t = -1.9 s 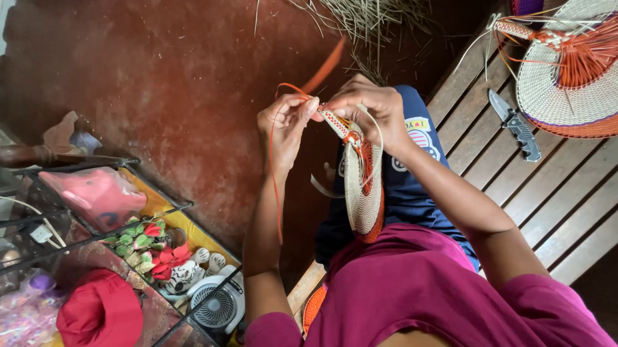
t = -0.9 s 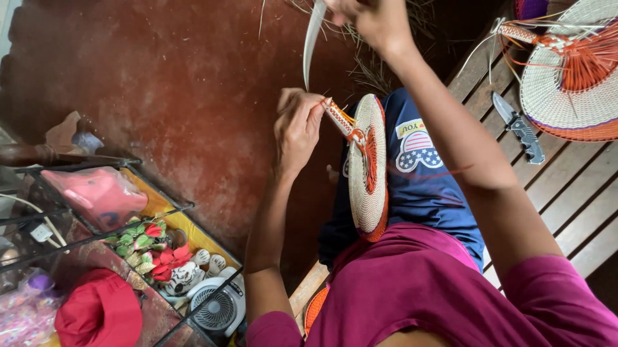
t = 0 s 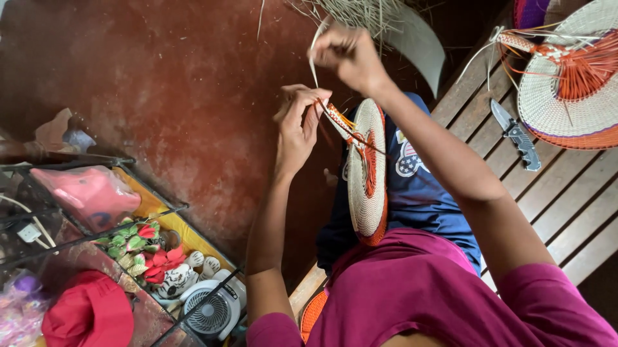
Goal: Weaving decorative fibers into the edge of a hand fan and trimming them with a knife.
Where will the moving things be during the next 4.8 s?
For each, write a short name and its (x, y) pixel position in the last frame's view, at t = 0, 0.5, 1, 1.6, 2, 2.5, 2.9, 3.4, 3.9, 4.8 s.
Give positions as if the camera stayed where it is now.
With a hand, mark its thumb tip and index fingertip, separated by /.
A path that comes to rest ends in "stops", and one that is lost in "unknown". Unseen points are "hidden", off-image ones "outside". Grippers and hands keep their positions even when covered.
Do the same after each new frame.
left hand: (322, 103)/(323, 98) (315, 95)/(318, 102) (316, 101)/(315, 95) (318, 100)/(316, 98) (310, 97)/(309, 98) (312, 96)/(311, 100) (327, 95)/(326, 93) (327, 103)/(330, 90) (332, 101)/(334, 91) (336, 97)/(339, 94)
right hand: (316, 55)/(311, 56) (326, 121)/(322, 124) (315, 63)/(333, 69) (304, 63)/(308, 62) (321, 123)/(313, 99) (301, 40)/(303, 42) (304, 65)/(307, 66) (314, 36)/(319, 47) (324, 28)/(326, 40) (366, 69)/(365, 54)

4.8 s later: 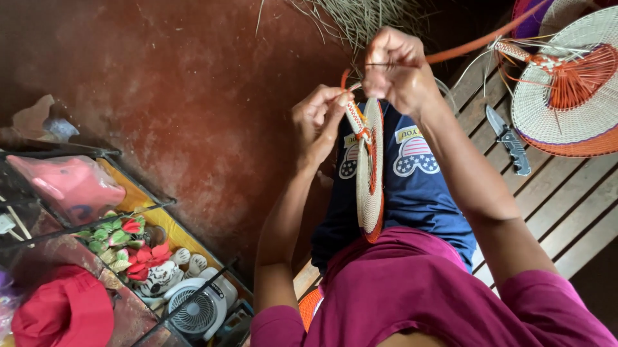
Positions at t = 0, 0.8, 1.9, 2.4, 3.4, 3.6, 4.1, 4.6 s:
cream and orange woven hand fan: (370, 169) (371, 174) (378, 171) (382, 172) (376, 169) (376, 173) (384, 176) (378, 177)
left hand: (349, 101)/(352, 98) (337, 93)/(335, 96) (352, 102)/(353, 86) (354, 101)/(356, 93) (341, 89)/(339, 86) (340, 89)/(338, 87) (348, 95)/(347, 93) (334, 90)/(333, 88)
right hand: (379, 76)/(380, 61) (349, 112)/(345, 95) (359, 84)/(360, 83) (363, 87)/(365, 84) (366, 33)/(362, 38) (346, 112)/(343, 96) (340, 61)/(335, 63) (339, 117)/(336, 100)

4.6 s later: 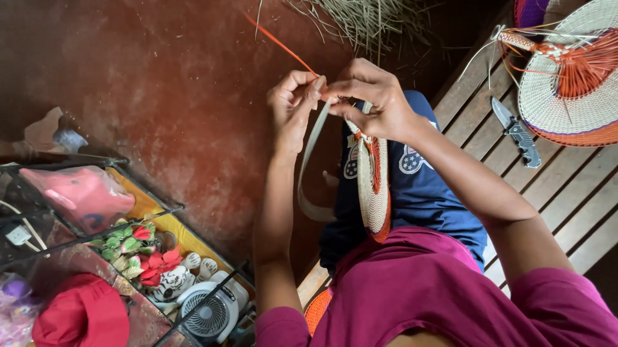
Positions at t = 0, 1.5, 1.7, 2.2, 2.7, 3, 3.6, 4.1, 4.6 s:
cream and orange woven hand fan: (373, 172) (366, 170) (368, 168) (365, 169) stops
left hand: (323, 87)/(322, 84) (313, 85)/(310, 85) (312, 82)/(308, 87) (308, 84)/(305, 86) (308, 87)/(307, 83) (301, 86)/(300, 86) (299, 90)/(297, 88) (299, 85)/(297, 83) (301, 85)/(295, 90)
right hand: (329, 114)/(325, 96) (320, 111)/(311, 87) (323, 77)/(322, 72) (316, 111)/(313, 90) (304, 47)/(312, 43) (313, 97)/(307, 93) (311, 114)/(301, 94) (295, 51)/(300, 50) (301, 63)/(301, 58)

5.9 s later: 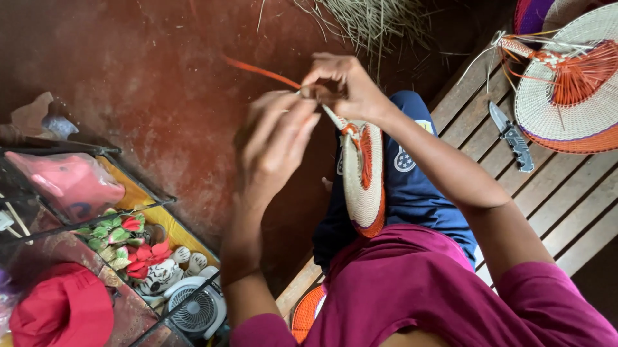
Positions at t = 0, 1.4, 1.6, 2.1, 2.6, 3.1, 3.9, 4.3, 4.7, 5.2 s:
cream and orange woven hand fan: (364, 172) (346, 66) (350, 48) (404, 77) (363, 149) (373, 159) (384, 163) (389, 167) (391, 167) (376, 157)
left hand: (314, 112)/(312, 100) (282, 102)/(276, 112) (302, 139)/(298, 139) (324, 153)/(325, 158) (348, 120)/(351, 120) (363, 116)/(365, 121) (385, 104)/(388, 87) (399, 99)/(390, 82) (400, 110)/(394, 98) (365, 118)/(364, 96)
right hand: (320, 96)/(305, 97) (334, 103)/(326, 96) (340, 102)/(327, 100) (355, 124)/(345, 121) (358, 125)/(348, 113) (367, 123)/(362, 117) (387, 122)/(380, 108) (409, 120)/(404, 115) (399, 104)/(400, 89) (476, 102)/(471, 96)

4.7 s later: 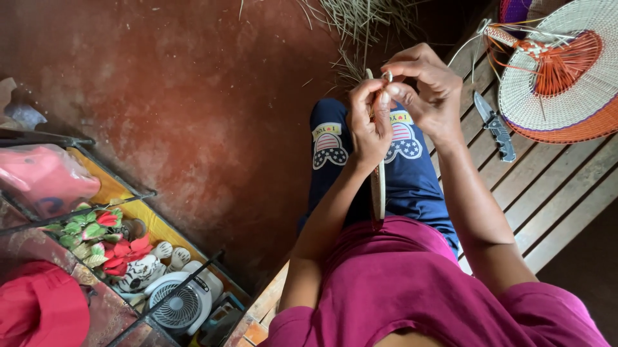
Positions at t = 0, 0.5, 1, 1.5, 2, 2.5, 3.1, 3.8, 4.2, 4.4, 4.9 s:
cream and orange woven hand fan: (378, 154) (363, 144) (356, 153) (362, 151) (370, 149) (369, 156) (374, 151) (366, 147) (376, 146) stops
folding knife with dark handle: (494, 125) (494, 125) (495, 129) (464, 132) (451, 131) (434, 141) (419, 159) (454, 75) (417, 136) (432, 131) (438, 137)
left hand: (386, 95)/(380, 82) (350, 104)/(348, 80) (316, 112)/(316, 91) (325, 108)/(320, 98) (364, 111)/(370, 114) (377, 108)/(382, 108) (382, 109)/(386, 111) (368, 105)/(375, 108) (387, 99)/(395, 91) (393, 103)/(401, 92) (379, 101)/(389, 88)
right hand: (385, 88)/(386, 72) (462, 85)/(457, 79) (482, 141)/(499, 131) (452, 146)/(468, 137) (436, 147)/(442, 124) (431, 149)/(412, 127) (413, 151)/(407, 171) (424, 90)/(462, 71) (394, 152)/(403, 135) (397, 150)/(413, 131) (415, 137)/(406, 144)

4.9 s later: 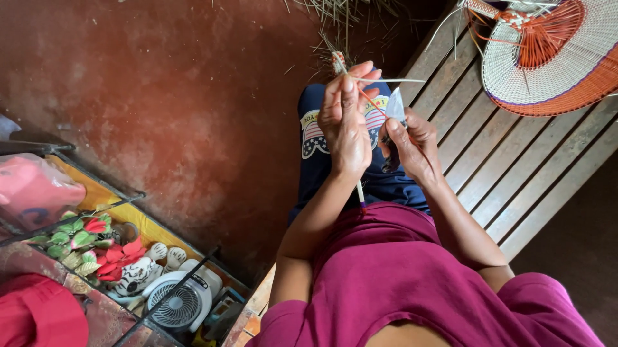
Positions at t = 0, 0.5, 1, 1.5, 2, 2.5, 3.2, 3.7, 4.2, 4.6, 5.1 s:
cream and orange woven hand fan: (351, 135) (349, 134) (337, 136) (365, 132) (368, 128) (364, 127) (368, 137) (373, 136) (376, 137) (381, 137) (374, 140)
folding knife with dark handle: (394, 127) (387, 163) (436, 40) (460, 114) (460, 129) stops
thin weaving needle: (526, 82) (526, 82) (526, 82) (526, 82) (524, 73) (521, 63) (398, 49) (406, 52) (409, 50) (420, 49) (406, 56)
left hand: (349, 88)/(359, 72) (352, 82)/(360, 76) (316, 97)/(319, 94) (356, 75)/(359, 71) (352, 83)/(353, 81) (346, 66)/(349, 56) (354, 57)/(355, 61) (365, 58)/(366, 58) (368, 55)/(371, 60) (376, 59)/(380, 60) (368, 63)/(366, 63)
right hand: (391, 122)/(384, 129) (369, 175)/(372, 177) (415, 53)/(439, 35) (446, 117)/(453, 119) (531, 88)/(544, 84) (514, 77)/(516, 73) (376, 65)/(376, 45) (384, 67)/(381, 47) (389, 61)/(384, 52) (388, 58)/(388, 53) (371, 84)/(370, 84)

